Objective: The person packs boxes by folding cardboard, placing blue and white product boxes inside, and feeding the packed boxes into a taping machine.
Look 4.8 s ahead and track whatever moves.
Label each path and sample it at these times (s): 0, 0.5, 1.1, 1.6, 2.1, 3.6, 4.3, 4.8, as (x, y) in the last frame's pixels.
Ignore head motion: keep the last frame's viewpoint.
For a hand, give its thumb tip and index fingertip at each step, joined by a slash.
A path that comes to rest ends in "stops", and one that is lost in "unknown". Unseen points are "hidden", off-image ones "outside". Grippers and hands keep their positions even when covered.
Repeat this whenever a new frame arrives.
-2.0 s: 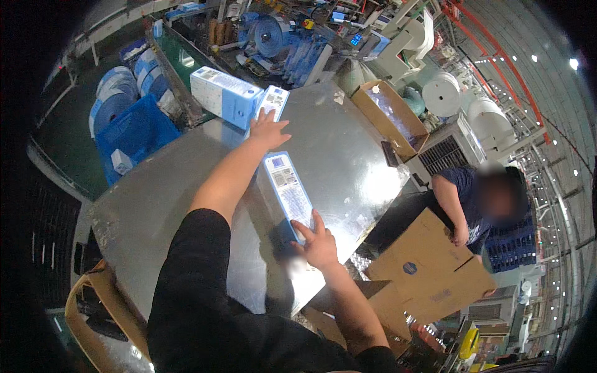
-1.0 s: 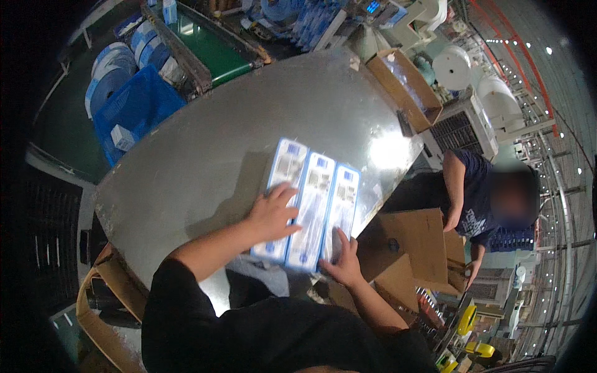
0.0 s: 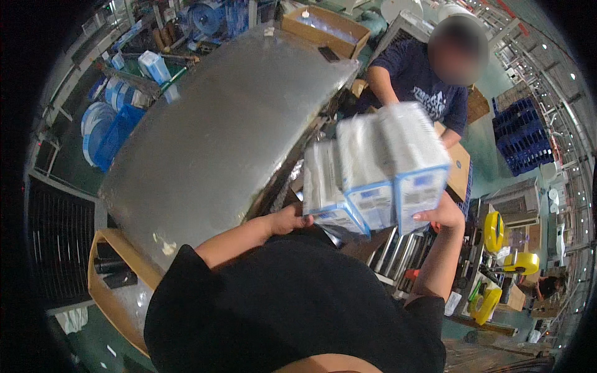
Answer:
blue and white product box: (415, 166) (354, 196) (348, 200) (348, 200) (348, 200) hidden hidden hidden
blue and white product box: (367, 174) (337, 212) (335, 215) (335, 215) (335, 215) hidden hidden hidden
blue and white product box: (328, 189) (324, 229) (324, 229) (324, 229) (324, 229) hidden hidden hidden
brown cardboard carton: (359, 242) (359, 242) (325, 223) (325, 233) (326, 242) (333, 220) (357, 236) (416, 241)
small clear plastic packet: hidden hidden hidden (169, 297) (224, 239) hidden hidden hidden
left hand: (312, 215)/(318, 206) (267, 238)/(263, 227) (164, 297)/(159, 298) (173, 299)/(172, 300) (209, 243)/(210, 240) (301, 230)/(316, 210) (333, 262)/(328, 233) (403, 253)/(410, 226)
right hand: (411, 215)/(408, 182) (347, 235)/(347, 201) (355, 230)/(370, 219) (342, 245)/(354, 240) (241, 238)/(245, 234) (356, 239)/(357, 221) (369, 246)/(380, 233) (427, 249)/(438, 245)

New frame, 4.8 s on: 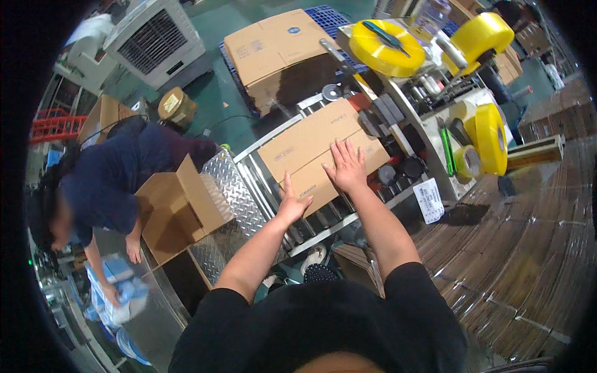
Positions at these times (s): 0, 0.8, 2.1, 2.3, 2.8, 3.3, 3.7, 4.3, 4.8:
brown cardboard carton: (323, 157) (339, 130) hidden hidden hidden hidden hidden hidden hidden
brown cardboard carton: hidden (378, 287) (237, 367) (201, 363) (200, 358) (210, 319) (217, 320) (197, 293) (186, 326)
left hand: (311, 200)/(284, 173) (250, 291)/(243, 283) (157, 297)/(156, 289) (147, 313)/(134, 307) (163, 304)/(157, 304) (240, 337)/(226, 313) (240, 301)/(222, 280) (174, 293)/(172, 289) (171, 285)/(184, 272)
right hand: (326, 168)/(335, 145) (359, 288)/(364, 280) (353, 350)/(355, 347) (306, 287)/(314, 273) (257, 307)/(254, 306) (258, 301)/(262, 293) (250, 231)/(242, 210) (280, 253)/(283, 242) (239, 300)/(217, 283)

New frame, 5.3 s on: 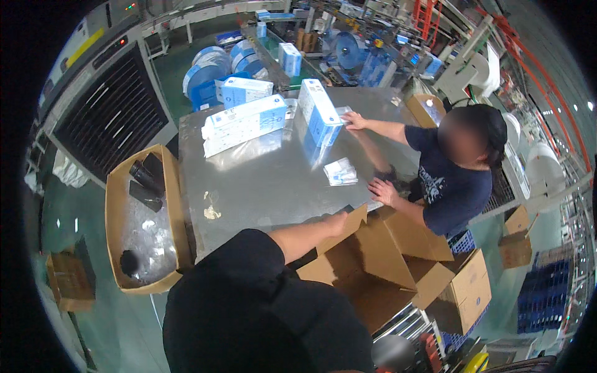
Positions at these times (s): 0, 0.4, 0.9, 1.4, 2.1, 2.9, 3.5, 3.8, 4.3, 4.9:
brown cardboard carton: (356, 270) (347, 262) (343, 247) (343, 247) (343, 247) (345, 252) (359, 259) stops
blue and white product box with open end: (244, 125) (244, 125) (250, 127) (243, 107) (239, 98) stops
blue and white product box: (246, 90) (246, 90) (246, 90) (246, 90) (313, 96) (326, 156) stops
left hand: (341, 227)/(341, 219) (313, 222)/(313, 206) (252, 132)/(266, 115) (247, 97)/(257, 92) (323, 108)/(324, 99) (303, 162)/(301, 164) (276, 240)/(282, 221) (275, 238)/(280, 219) unknown
right hand: (378, 325)/(382, 313) (392, 210)/(383, 205) (391, 190)/(379, 190) (396, 207)/(387, 202) (330, 188)/(343, 166) (322, 261)/(331, 250) (335, 299)/(340, 296) (332, 298)/(336, 299) (329, 296)/(334, 297) (331, 296)/(336, 293)

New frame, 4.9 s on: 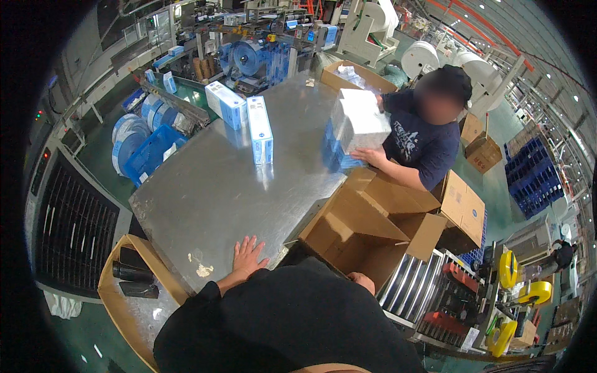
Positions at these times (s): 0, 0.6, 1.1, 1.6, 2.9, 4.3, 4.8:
blue and white product box: (259, 129) (259, 129) (259, 129) (259, 129) (290, 180) (350, 235) (350, 235)
blue and white product box: (227, 103) (227, 103) (230, 99) (244, 109) (244, 174) (346, 242) (335, 248)
blue and white product box: (170, 83) (170, 83) (170, 83) (170, 83) (210, 174) (327, 253) (327, 253)
left hand: (267, 261)/(262, 243) (266, 241)/(258, 227) (259, 121)/(241, 112) (271, 151)/(267, 130) (219, 235)/(222, 219) (169, 302)/(166, 300) (181, 322)/(182, 325)
right hand: (347, 282)/(350, 277) (349, 284)/(350, 281) (357, 270)/(356, 269) (324, 214)/(326, 206) (285, 229)/(283, 204) (343, 258)/(347, 251) (344, 271)/(344, 269)

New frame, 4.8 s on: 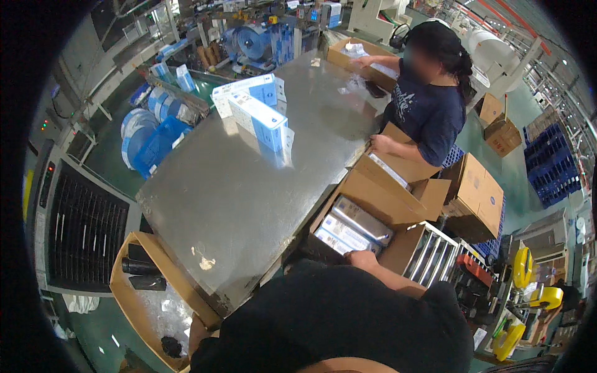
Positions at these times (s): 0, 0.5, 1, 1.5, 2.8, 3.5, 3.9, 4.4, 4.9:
brown cardboard carton: (364, 228) (354, 229) (351, 229) (354, 230) hidden hidden hidden (360, 236) (358, 247)
blue and white product box: (161, 72) (161, 72) (161, 72) (161, 72) (161, 72) (161, 72) (161, 72) (161, 72) (248, 94)
blue and white product box: hidden hidden (110, 100) (110, 100) (110, 100) (110, 100) (110, 100) (195, 79) (238, 97)
left hand: (188, 311)/(190, 313) (190, 310)/(194, 312) (248, 233)/(249, 232) (253, 226)/(249, 229) unknown
right hand: (348, 264)/(348, 262) (338, 265)/(338, 261) stops

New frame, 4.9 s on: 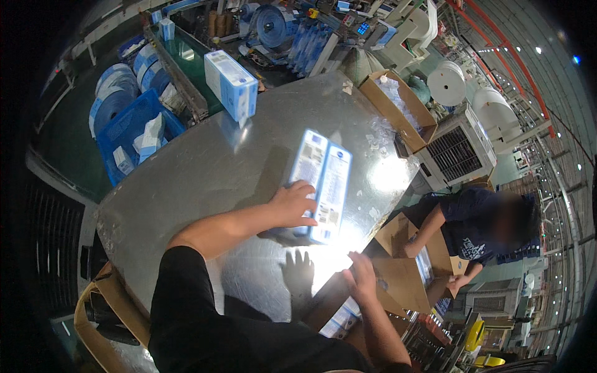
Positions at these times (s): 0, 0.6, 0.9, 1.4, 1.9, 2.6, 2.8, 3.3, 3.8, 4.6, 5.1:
brown cardboard carton: (340, 308) (340, 308) (340, 308) (340, 308) (340, 308) (346, 308) (343, 308) (355, 317) (408, 326) (420, 327) hidden
blue and white product box: (331, 194) (347, 201) (314, 278) (354, 269) (388, 316) (357, 298) hidden hidden hidden hidden hidden
blue and white product box: (304, 182) (313, 196) (276, 275) (315, 296) (377, 344) (344, 312) hidden hidden hidden hidden hidden
blue and white product box: (230, 86) (290, 179) (246, 273) (259, 280) (353, 354) (337, 330) hidden hidden hidden hidden hidden
left hand: (312, 214)/(309, 203) (304, 208)/(297, 196) (247, 271)/(240, 247) (257, 312)/(255, 269) (317, 340)/(309, 330) (309, 329)/(324, 310) (319, 310)/(331, 286) (332, 333)/(339, 309) (393, 336)/(405, 318) (340, 341)/(341, 328) (342, 321)/(339, 312)
right hand: (343, 270)/(349, 257) (332, 231)/(356, 214) (316, 292)/(315, 273) (336, 308)/(332, 282) (396, 332)/(405, 307) (359, 326)/(360, 319) (380, 307)/(388, 297) (361, 334)/(376, 323) (416, 335)/(426, 331) outside outside

